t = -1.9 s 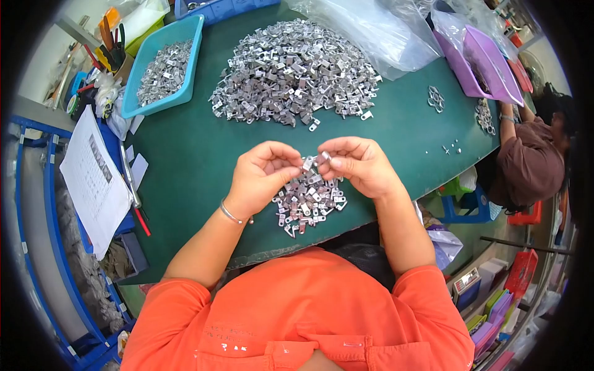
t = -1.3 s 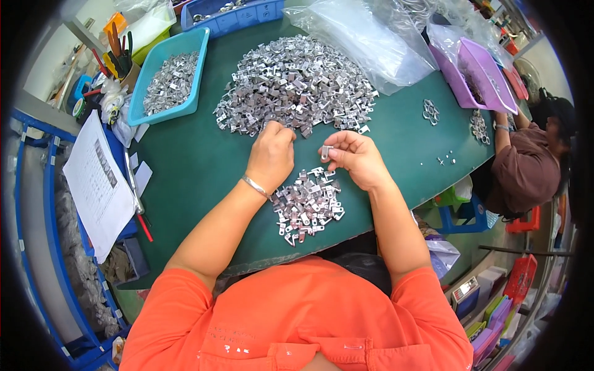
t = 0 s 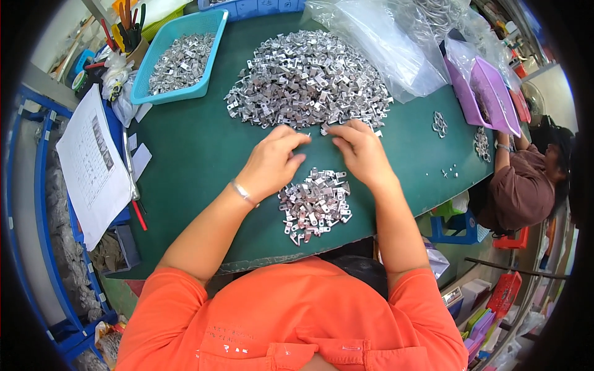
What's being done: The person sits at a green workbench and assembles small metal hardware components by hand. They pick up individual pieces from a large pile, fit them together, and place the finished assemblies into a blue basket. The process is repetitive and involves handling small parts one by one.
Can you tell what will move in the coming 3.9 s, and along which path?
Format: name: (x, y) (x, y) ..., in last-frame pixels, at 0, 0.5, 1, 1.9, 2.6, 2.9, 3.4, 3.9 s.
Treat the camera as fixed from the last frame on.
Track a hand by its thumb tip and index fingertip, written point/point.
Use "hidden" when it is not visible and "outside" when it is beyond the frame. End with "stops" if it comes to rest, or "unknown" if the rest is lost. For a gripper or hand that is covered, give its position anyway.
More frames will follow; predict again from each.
small metal bracket: (307, 136) (306, 146) (313, 172) hidden hidden hidden hidden hidden
small metal bracket: (324, 131) (332, 140) hidden hidden hidden hidden hidden hidden
small metal bracket: hidden hidden hidden (323, 131) (323, 137) (323, 162) hidden hidden
left hand: (301, 156)/(304, 148) (302, 141)/(304, 141) (305, 175)/(307, 176) (312, 180)/(312, 178) (315, 179)/(312, 164) (320, 181)/(317, 154) (317, 184)/(315, 168) (315, 183)/(312, 171)
right hand: (336, 145)/(329, 137) (338, 140)/(339, 135) (334, 156)/(332, 156) (346, 111)/(342, 115) (329, 134)/(328, 130) (330, 166)/(329, 161) (347, 138)/(350, 135) (339, 134)/(341, 132)

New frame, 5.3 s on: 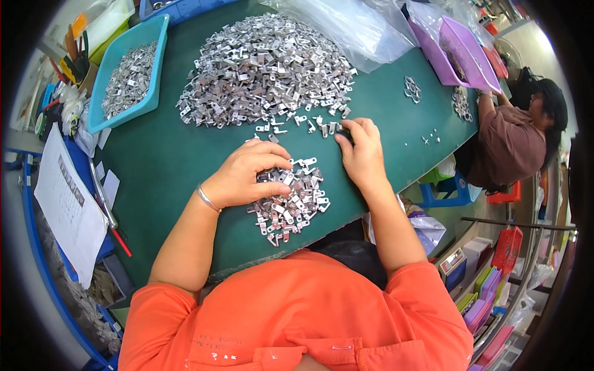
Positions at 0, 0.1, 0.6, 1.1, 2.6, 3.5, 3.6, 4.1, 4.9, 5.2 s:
left hand: (284, 192)/(288, 168) (284, 193)/(288, 169) (285, 194)/(288, 168) (285, 193)/(288, 168) (285, 192)/(289, 170) (271, 189)/(272, 174) (253, 164)/(253, 153) (262, 175)/(264, 171) (270, 167)/(269, 164) (272, 157)/(266, 129)
right hand: (341, 137)/(344, 125) (343, 135)/(346, 125) (331, 137)/(334, 127) (332, 121)/(328, 120) (299, 121)/(293, 116) (292, 148)/(292, 145) (289, 148)/(289, 144) (274, 129)/(267, 122) (286, 124)/(284, 119) (284, 138)/(280, 140)

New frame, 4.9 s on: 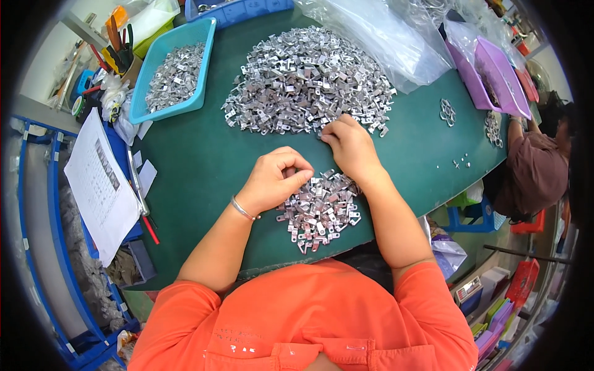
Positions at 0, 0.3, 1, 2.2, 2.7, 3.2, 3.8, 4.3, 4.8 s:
small metal bracket: hidden hidden hidden hidden hidden hidden (328, 148) (325, 168) hidden
left hand: (308, 176)/(307, 174) (311, 167)/(308, 140) (323, 202)/(332, 181) (323, 203)/(332, 181) (324, 204)/(332, 175) (324, 205)/(333, 176) (325, 207)/(334, 177) (326, 185)/(325, 162) (179, 86)/(172, 80)
right hand: (326, 137)/(325, 132) (324, 150)/(320, 151) (357, 139)/(354, 131) (349, 147)/(351, 142) (352, 152)/(351, 147) (345, 142)/(344, 140) (334, 154)/(334, 148) (333, 174)/(333, 167) (325, 145)/(321, 137)

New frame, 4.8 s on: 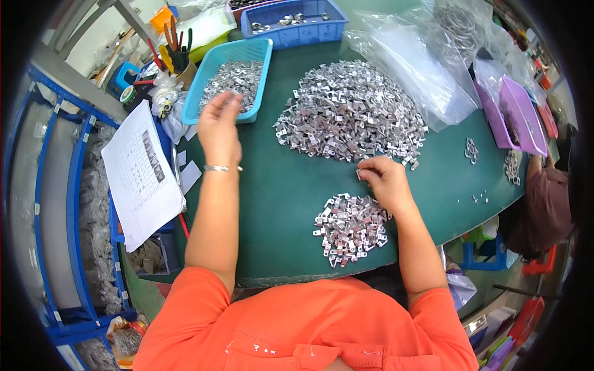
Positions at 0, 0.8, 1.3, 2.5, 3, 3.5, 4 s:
small metal bracket: hidden (375, 161) (383, 176) hidden hidden hidden hidden
small metal bracket: hidden hidden hidden (381, 157) (389, 170) hidden hidden
small metal bracket: hidden hidden hidden hidden hidden (384, 170) (370, 197)
left hand: (236, 100)/(229, 93) (352, 210)/(351, 207) (377, 182)/(377, 170) (357, 196)/(358, 193) (358, 191)/(363, 180) (359, 196)/(362, 193) (359, 201)/(362, 197)
right hand: (362, 172)/(359, 165) (379, 168)/(379, 160) (391, 174)/(387, 169) (386, 157)/(387, 152) (396, 168)/(391, 170) (388, 169)/(388, 160) (387, 190)/(383, 186)

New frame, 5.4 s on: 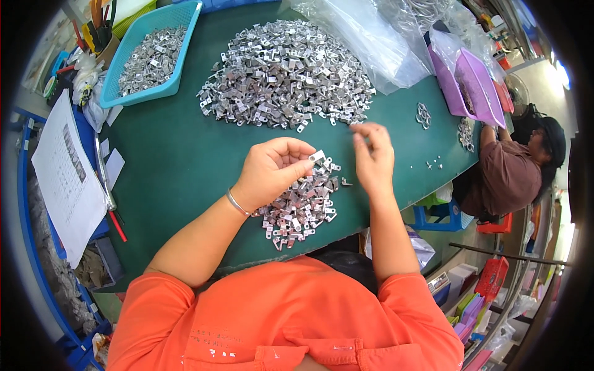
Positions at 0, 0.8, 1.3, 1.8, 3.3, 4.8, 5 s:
small metal bracket: hidden hidden hidden (332, 134) (335, 156) hidden hidden
small metal bracket: hidden (336, 144) (339, 131) (353, 144) (346, 152) hidden hidden
large handful of metal brackets: (299, 204) (299, 204) (299, 204) (299, 204) (299, 204) (305, 169) (363, 189)
left hand: (311, 163)/(313, 151) (178, 74)/(173, 64) (330, 129)/(334, 122) (324, 133)/(326, 128) (322, 153)/(331, 145) (305, 130)/(308, 122) (371, 149)/(373, 141)
right hand: (357, 138)/(356, 127) (341, 149)/(342, 139) (345, 138)/(347, 128) (355, 142)/(352, 131) (347, 155)/(353, 142) (317, 139)/(305, 126) (380, 158)/(371, 142)

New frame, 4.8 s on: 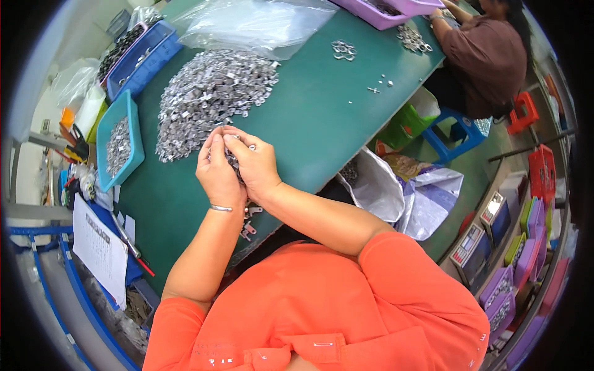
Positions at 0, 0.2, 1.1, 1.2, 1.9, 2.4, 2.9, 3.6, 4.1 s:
large handful of metal brackets: (233, 162) (281, 151) hidden hidden hidden hidden hidden hidden hidden
handful of metal brackets: hidden (243, 188) (243, 188) (243, 188) (222, 184) (211, 182) (291, 130) hidden hidden
left hand: (215, 134)/(221, 126) (266, 115)/(273, 107) (359, 165)/(358, 164) (375, 188)/(373, 184) (236, 187)/(211, 173) (216, 185)/(214, 173) (277, 182)/(256, 146) (255, 177)/(249, 176) (261, 153)/(254, 156)
right hand: (228, 135)/(222, 131) (281, 117)/(272, 108) (367, 159)/(364, 163) (373, 154)/(369, 159) (253, 229)/(219, 187) (230, 186)/(226, 182) (309, 99)/(305, 100) (375, 158)/(376, 156) (269, 142)/(247, 150)

